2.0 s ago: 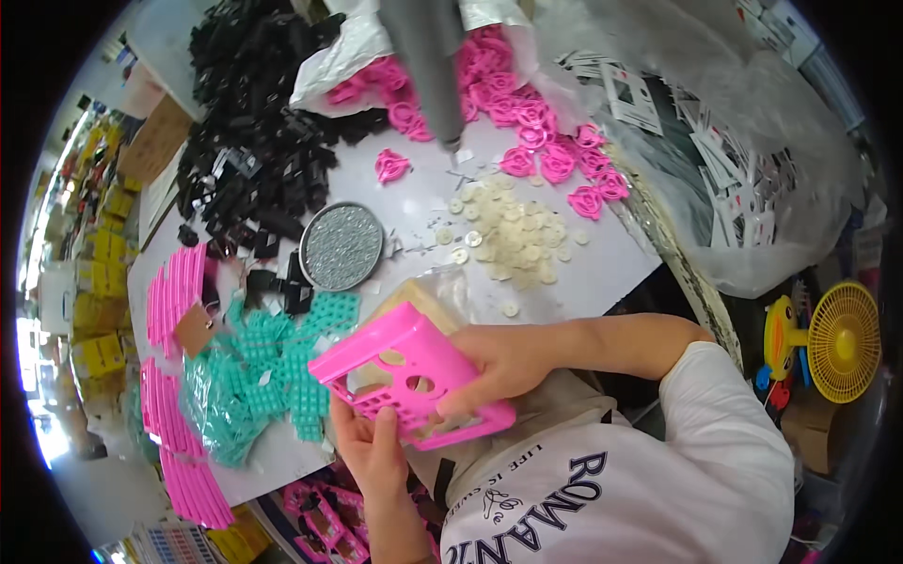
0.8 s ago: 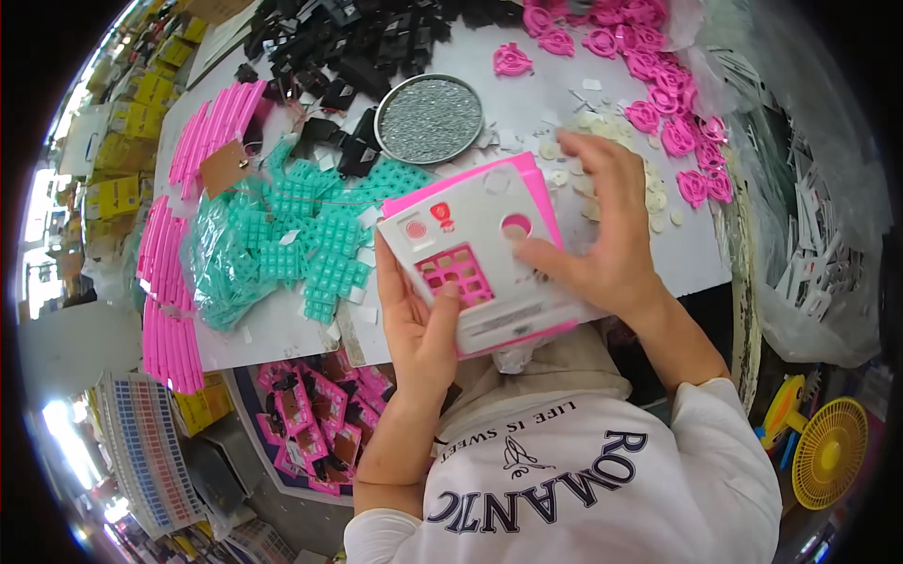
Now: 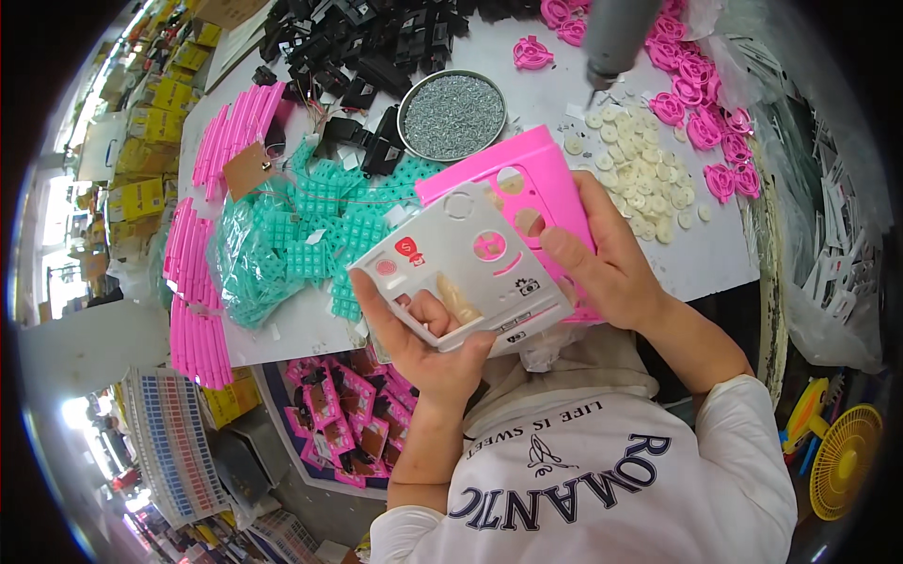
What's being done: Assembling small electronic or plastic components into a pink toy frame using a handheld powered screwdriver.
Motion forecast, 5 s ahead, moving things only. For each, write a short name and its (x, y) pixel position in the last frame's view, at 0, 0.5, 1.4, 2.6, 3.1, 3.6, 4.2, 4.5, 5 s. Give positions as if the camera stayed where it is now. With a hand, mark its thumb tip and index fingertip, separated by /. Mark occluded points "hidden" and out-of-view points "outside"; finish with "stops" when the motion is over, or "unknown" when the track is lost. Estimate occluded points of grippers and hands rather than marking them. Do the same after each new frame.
pink plastic toy frame: (508, 226) (499, 236) (482, 246) (440, 221) (458, 254) (463, 241) (495, 271) stops
white printed faceplate: (463, 275) (493, 289) (479, 283) (425, 253) (460, 280) (465, 260) (482, 265) (486, 265) (490, 262)
left hand: (486, 318)/(364, 261) (508, 319)/(396, 254) (496, 312)/(387, 258) (420, 273)/(353, 235) (346, 255)/(387, 233) (387, 282)/(418, 258) (459, 346)/(483, 317) (455, 343)/(474, 303) (518, 329)/(526, 283)
right hand: (547, 264)/(530, 200) (522, 275)/(516, 214) (524, 289)/(503, 202) (521, 337)/(499, 266) (552, 327)/(536, 258) (553, 308)/(544, 233) (561, 252)/(518, 213) (558, 269)/(519, 216) (583, 146)/(578, 127)

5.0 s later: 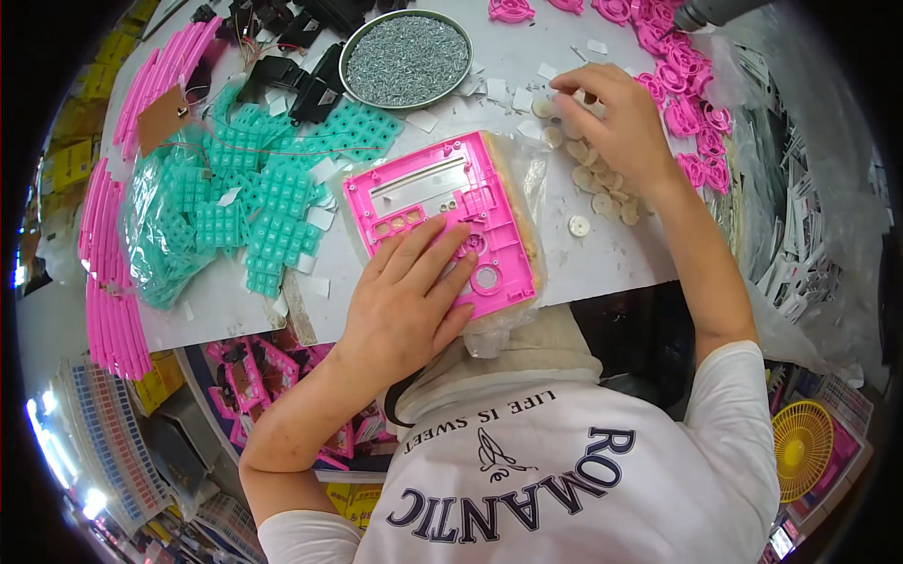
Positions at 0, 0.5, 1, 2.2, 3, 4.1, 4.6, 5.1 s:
small cream plastic disc: hidden (538, 158) hidden (480, 241) stops
gray powered screwdriver: (722, 10) (722, 10) hidden (762, 18) (742, 153) (662, 248) (677, 220) (677, 251)
left hand: (461, 309)/(473, 257) (382, 265)/(376, 241) (441, 280)/(458, 246) (455, 43)/(462, 34) (453, 203)/(462, 204) (477, 274)/(474, 253) (479, 271)/(471, 248) (483, 269)/(488, 253)
right hand: (554, 111)/(551, 90) (551, 151)/(547, 141) (490, 236)/(490, 228) unknown

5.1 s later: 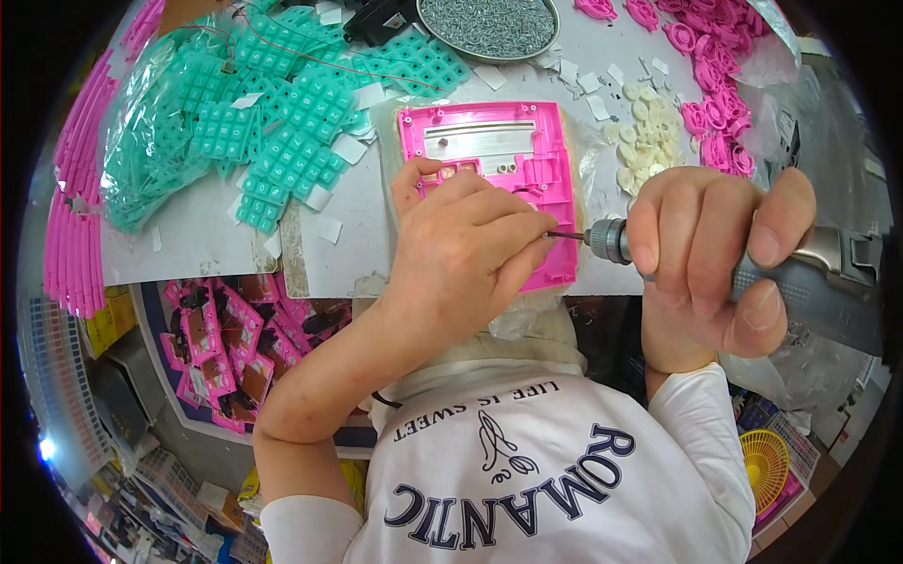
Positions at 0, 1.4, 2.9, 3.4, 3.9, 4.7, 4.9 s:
gray powered screwdriver: (755, 268) (725, 259) hidden hidden hidden hidden hidden
teal rubber keypad: hidden hidden (497, 376) (451, 197) hidden hidden hidden
left hand: (531, 244)/(545, 228) (514, 267)/(514, 228) (421, 285)/(433, 251) (320, 266)/(327, 235) (345, 219)/(352, 200) outside unknown
right hand: (762, 326)/(771, 243) (644, 279)/(652, 224) (501, 332)/(488, 307) (466, 206)/(450, 143) (459, 333)/(437, 199) (458, 323)/(438, 209) (458, 328)/(435, 218)

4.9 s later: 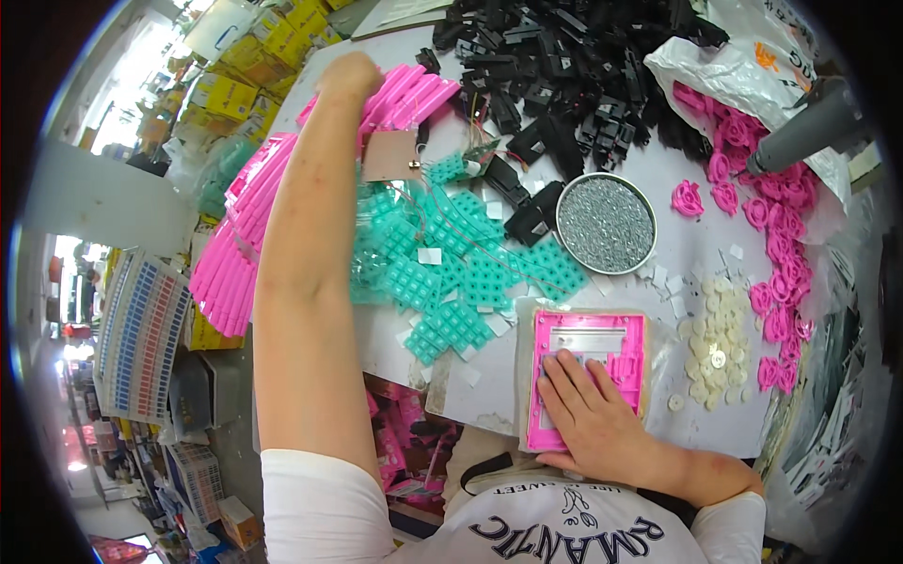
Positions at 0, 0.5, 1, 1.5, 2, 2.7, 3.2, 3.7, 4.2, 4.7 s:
brown and green wired circuit board: (391, 155) (406, 158) (398, 125) (495, 353) (499, 375) (498, 396) (427, 347) (444, 353) (469, 396) (547, 496)
left hand: (368, 80)/(357, 75) (449, 119)/(433, 112) (377, 113)/(363, 104) (464, 356)/(461, 365) (455, 410)/(457, 410) (447, 392)/(437, 385) (409, 376)/(429, 343) (423, 379)/(444, 351) (444, 417)/(457, 370) (519, 504)/(527, 483)
right hand: (541, 463)/(545, 385) (545, 461)/(550, 383) (541, 462)/(544, 384) (675, 320)/(592, 352) (563, 381)/(551, 368) (516, 398)/(497, 389) (589, 390)/(564, 379) (578, 436)/(549, 405) (548, 385)/(511, 365) (643, 503)/(634, 480)

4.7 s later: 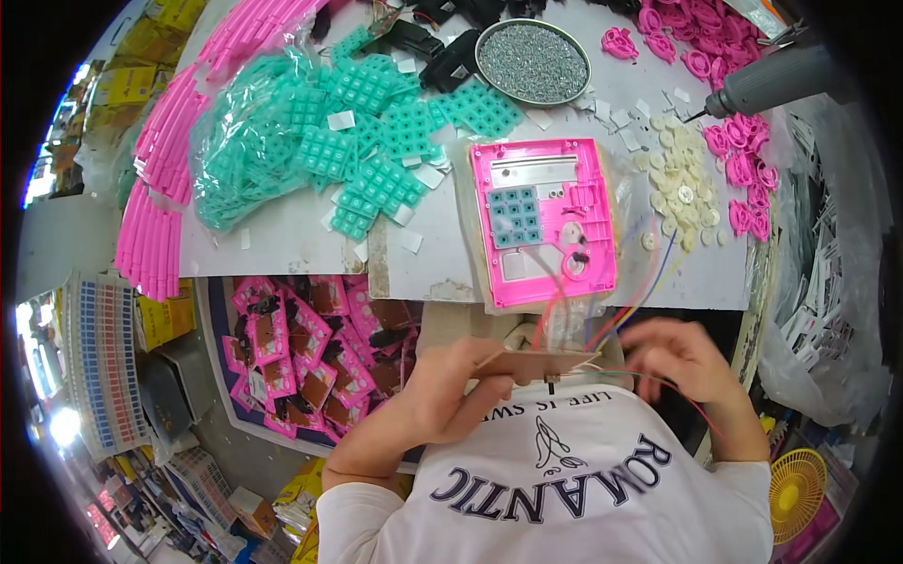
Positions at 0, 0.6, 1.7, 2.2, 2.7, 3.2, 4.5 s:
gray powered screwdriver: (779, 79) (779, 79) (779, 79) (779, 79) (706, 18) (756, 204) (718, 164)
brown and green wired circuit board: (533, 365) (536, 221) (519, 216) stops
left hand: (503, 380)/(506, 349) (545, 365)/(518, 262) (519, 318)/(505, 247) (535, 71)/(523, 71) (540, 63)/(527, 64) (555, 227)/(557, 216) (520, 88)/(515, 81)
right hand: (646, 357)/(628, 333) (541, 204)/(520, 175) (546, 285)/(533, 216) (539, 302)/(534, 228) unknown

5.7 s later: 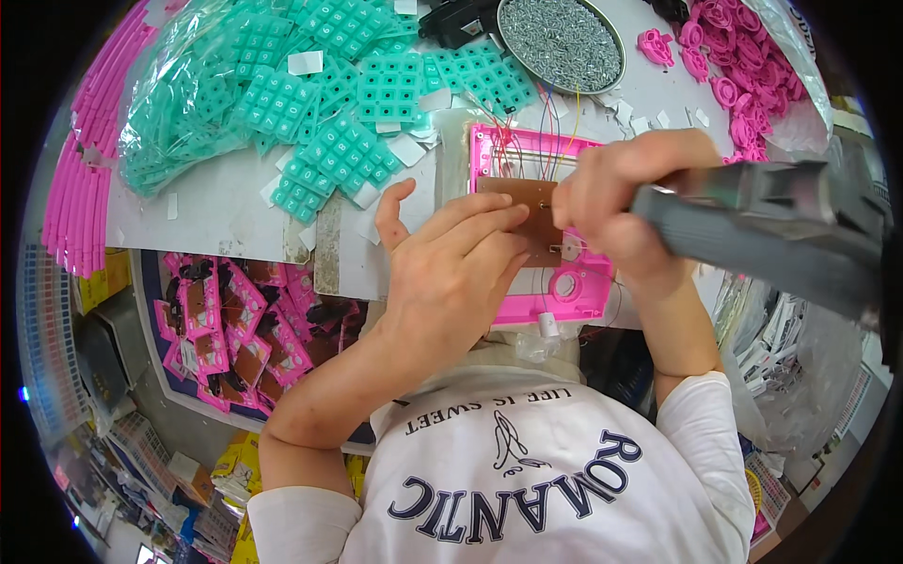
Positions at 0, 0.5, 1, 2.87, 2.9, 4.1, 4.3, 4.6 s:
gray powered screwdriver: (734, 228) (755, 320) (687, 376) (797, 120) stops
left hand: (515, 255)/(510, 251) (523, 263)/(515, 267) (483, 275)/(459, 280) (435, 231)/(449, 214) (453, 246)/(468, 228) (514, 297)/(510, 290) (505, 302)/(510, 292) (507, 302)/(517, 284)
right hand: (616, 240)/(636, 173) (677, 410)/(700, 278) (518, 352)/(561, 306) (583, 320)/(574, 307) (575, 321)/(568, 307) (550, 287)/(559, 289) (547, 293)/(555, 293) (545, 300)/(555, 295)

